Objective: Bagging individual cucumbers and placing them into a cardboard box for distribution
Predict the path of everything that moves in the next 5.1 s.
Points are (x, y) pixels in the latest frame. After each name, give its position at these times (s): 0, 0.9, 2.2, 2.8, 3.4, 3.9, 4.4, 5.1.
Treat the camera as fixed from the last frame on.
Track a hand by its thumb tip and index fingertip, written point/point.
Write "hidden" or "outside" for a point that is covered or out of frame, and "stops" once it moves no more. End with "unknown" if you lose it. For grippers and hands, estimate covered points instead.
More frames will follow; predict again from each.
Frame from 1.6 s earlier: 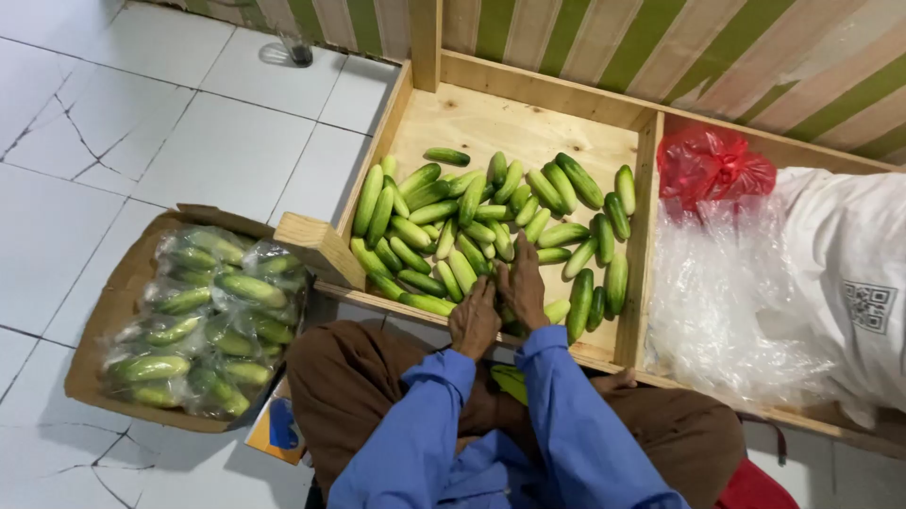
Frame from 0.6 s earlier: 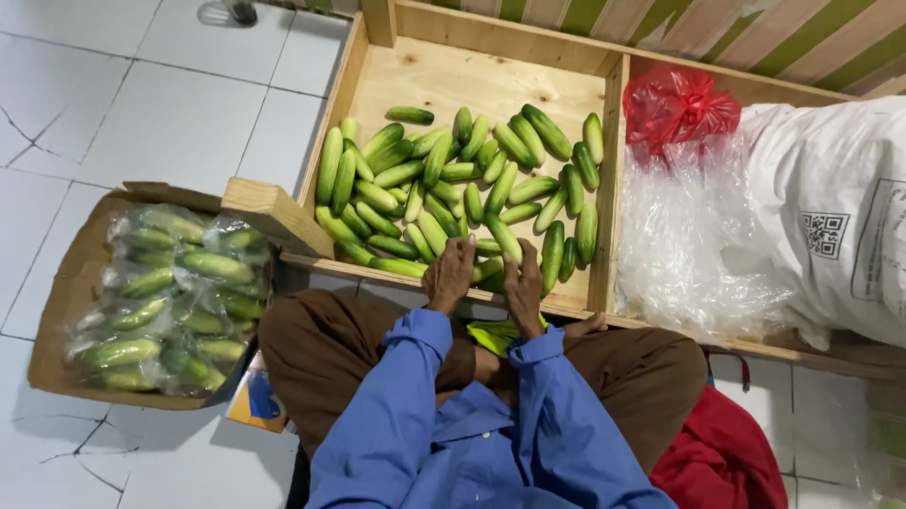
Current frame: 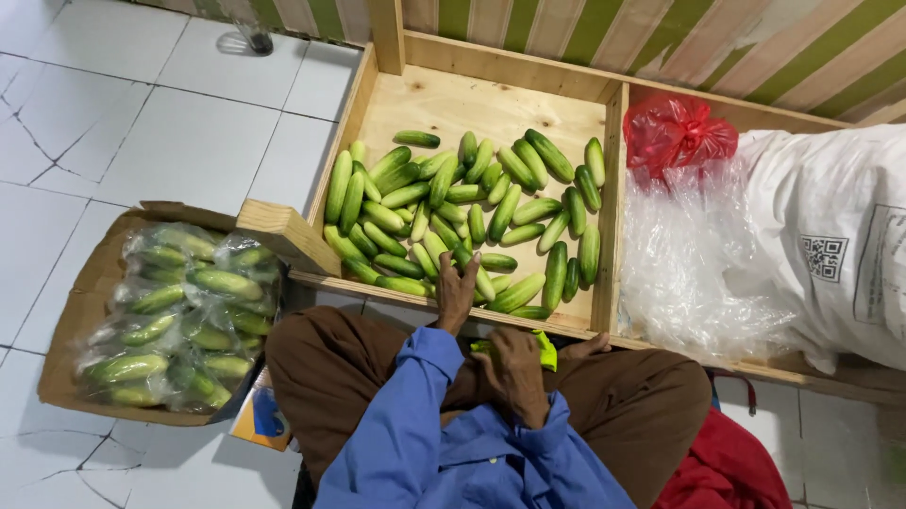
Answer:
small green cucumber: (478, 279) (469, 314) (519, 359) (492, 336) (472, 297) (582, 292) (629, 283) (611, 282)
yellow-green cloth: (535, 349) (467, 359) (544, 300) (509, 394) (507, 340) stops
left hand: (476, 255)/(458, 251) (458, 299)/(466, 291) (532, 345)/(528, 324) (476, 321)/(497, 305) (464, 275)/(468, 282) (591, 279)/(584, 272) (643, 272)/(633, 273) (619, 270)/(609, 253)
right hand: (478, 356)/(487, 336) (487, 370)/(487, 359) (556, 309)/(573, 292) (509, 329)/(486, 343) (496, 350)/(497, 343) (651, 269)/(657, 258) (679, 247)/(680, 243) (694, 260)/(688, 254)

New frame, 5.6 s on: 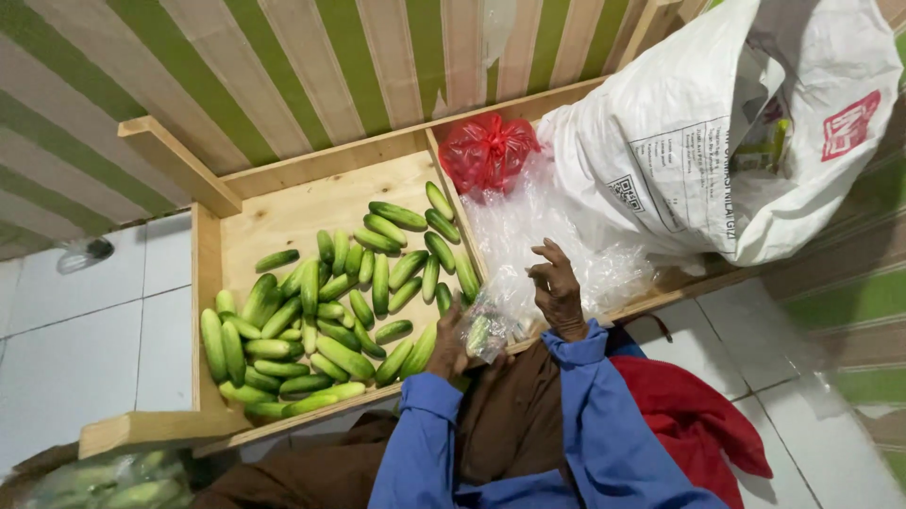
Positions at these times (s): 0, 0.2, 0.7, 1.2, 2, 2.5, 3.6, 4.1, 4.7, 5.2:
small green cucumber: (478, 334) (470, 361) (413, 373) (395, 383) (429, 399) (428, 392) (410, 412) (414, 424) (412, 417) (405, 415)
small clear plastic bag: (495, 311) (500, 311) (390, 335) (372, 349) (354, 366) (378, 371) (340, 401) (359, 388) (385, 387) (402, 389)
left hand: (455, 296)/(485, 301) (482, 327)/(484, 324) (388, 355)/(401, 345) (366, 364)/(382, 352) (349, 371)/(369, 354) (385, 379)/(394, 369) (344, 421)/(349, 398) (381, 420)/(377, 395) (384, 425)/(385, 397) (370, 404)/(401, 391)
right hand: (527, 269)/(530, 276) (532, 270)/(531, 262) (416, 389)/(418, 370) (400, 401)/(401, 372) (431, 372)/(412, 368) (400, 394)/(419, 385) (397, 412)/(406, 391) (408, 442)/(422, 395) (405, 435)/(416, 400) (417, 435)/(416, 408)

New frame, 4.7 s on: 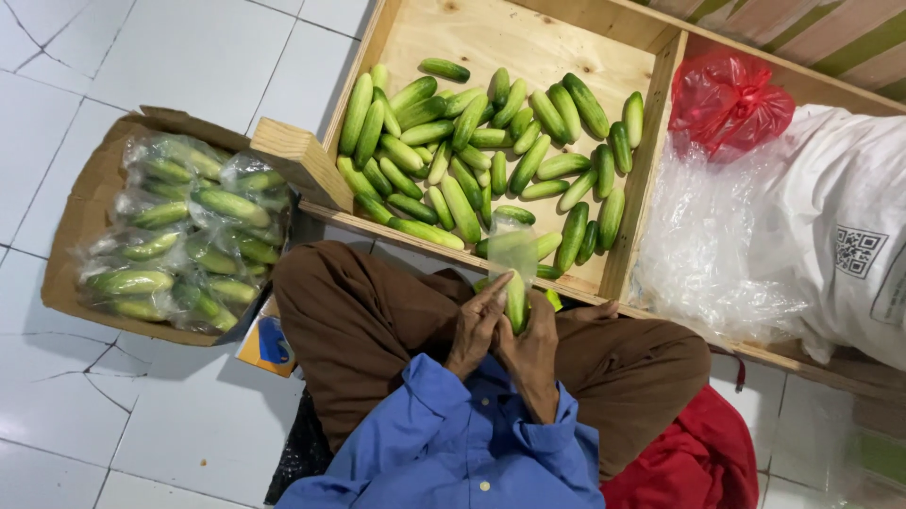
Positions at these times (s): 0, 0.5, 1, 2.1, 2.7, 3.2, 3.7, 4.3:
small green cucumber: (514, 301) (505, 295) (511, 285) hidden (557, 307) (554, 302) (558, 320) hidden
small clear plastic bag: (512, 262) (517, 272) (520, 268) (549, 273) (565, 293) (565, 296) (561, 307) (561, 309)
left hand: (500, 294)/(509, 271) (486, 266)/(507, 272) (521, 283)/(522, 302) (547, 268)/(539, 263) (561, 273)/(557, 276) (553, 282)/(549, 277) (558, 297)/(554, 286) (551, 294)/(549, 288)
right hand: (498, 312)/(526, 290) (505, 318)/(522, 297) (522, 323)/(526, 306) (575, 269)/(574, 280) (580, 292)/(590, 281) (602, 294)/(596, 287) (604, 298)/(600, 300) (635, 337)/(640, 270)

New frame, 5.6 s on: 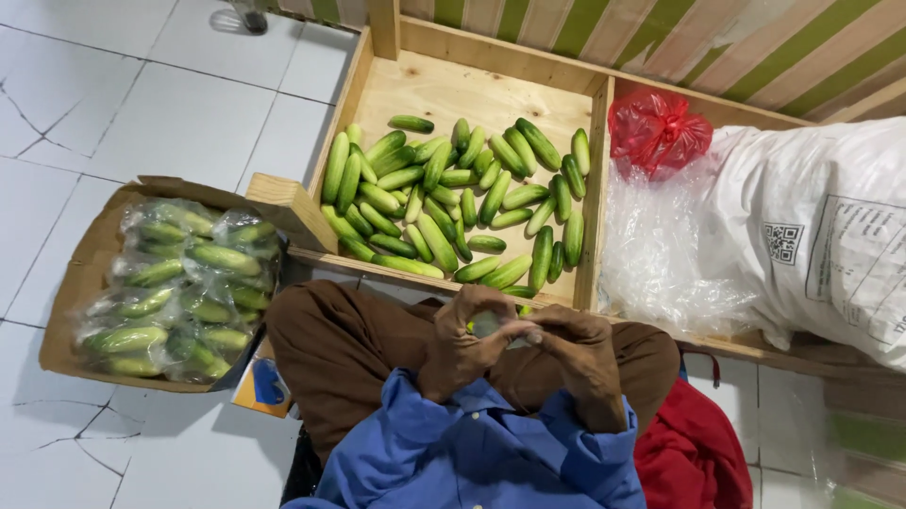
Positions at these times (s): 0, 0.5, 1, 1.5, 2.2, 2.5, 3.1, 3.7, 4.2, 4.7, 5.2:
small green cucumber: hidden (513, 328) hidden hidden hidden hidden (495, 342) (497, 271) (481, 275) (470, 275) hidden
small clear plastic bag: (501, 328) (513, 324) (514, 311) (498, 328) (500, 337) (481, 358) (498, 333) (497, 267) (481, 275) (473, 278) (488, 276)
left hand: (511, 301)/(528, 307) (504, 321)/(509, 315) (505, 308)/(523, 300) (514, 325)/(505, 275) (514, 325)/(521, 322) (521, 325)/(522, 331) (510, 302)/(508, 310) (465, 263)/(469, 253) (476, 292)/(493, 298) (479, 292)/(479, 287) (477, 274)/(481, 268)
right hand: (526, 336)/(524, 318) (523, 315)/(534, 305) (515, 314)/(525, 300) (513, 328)/(530, 279) (511, 330)/(509, 321) (514, 334)/(512, 323) (517, 307)/(515, 291) (503, 236)/(504, 231) (496, 322)/(489, 309) (491, 329)/(482, 318) (493, 281)/(485, 282)

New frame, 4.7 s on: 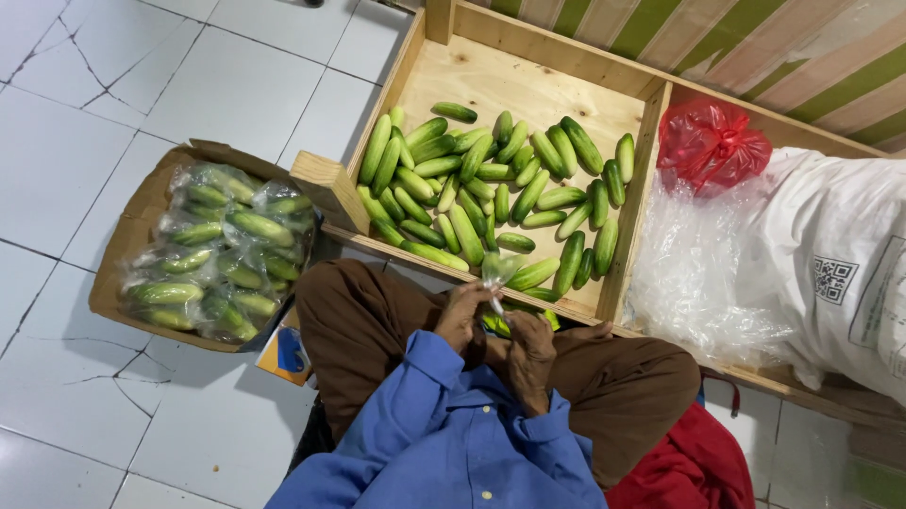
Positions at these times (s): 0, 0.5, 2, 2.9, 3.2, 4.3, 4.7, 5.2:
small green cucumber: (494, 271) hidden (504, 292) (502, 291) (500, 291) hidden hidden (411, 286)
small clear plastic bag: (497, 274) (512, 275) (504, 284) (500, 282) (498, 282) (499, 275) (493, 273) (412, 280)
left hand: (501, 288)/(501, 283) (501, 270)/(506, 265) (504, 272)/(501, 260) (492, 267)/(492, 272) (489, 265)/(489, 273) (498, 271)/(493, 272) (492, 270)/(489, 270) (400, 269)/(404, 270)
right hand: (509, 328)/(501, 317) (517, 281)/(509, 281) (503, 274)/(502, 275) (509, 273)/(508, 269) (505, 272)/(501, 272) (499, 270)/(503, 274) (497, 270)/(497, 273) (418, 269)/(415, 245)

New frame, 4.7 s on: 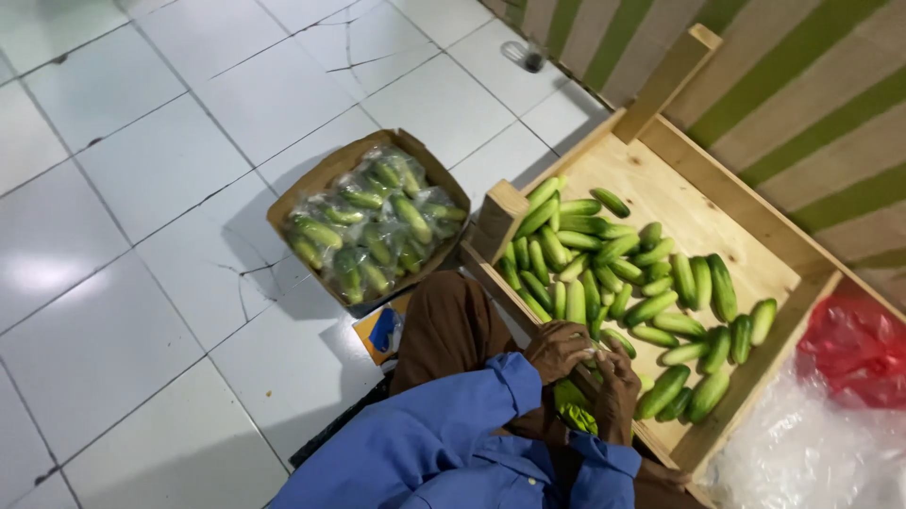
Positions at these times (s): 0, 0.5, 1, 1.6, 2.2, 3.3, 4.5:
small green cucumber: hidden (525, 326) (438, 297) (388, 231) (390, 217) stops
small clear plastic bag: (595, 353) (529, 321) (435, 294) (387, 227) (390, 216) stops
left hand: (592, 350)/(589, 349) (521, 306)/(522, 308) (410, 284)/(414, 284) (374, 213)/(373, 216) (366, 216)/(369, 217) (413, 259)/(415, 243) (573, 338)/(594, 303)
right hand: (599, 353)/(595, 356) (534, 314)/(540, 292) (439, 311)/(462, 282) (391, 256)/(418, 220) (376, 252)/(393, 223) (420, 244)/(422, 234) (587, 321)/(600, 314)

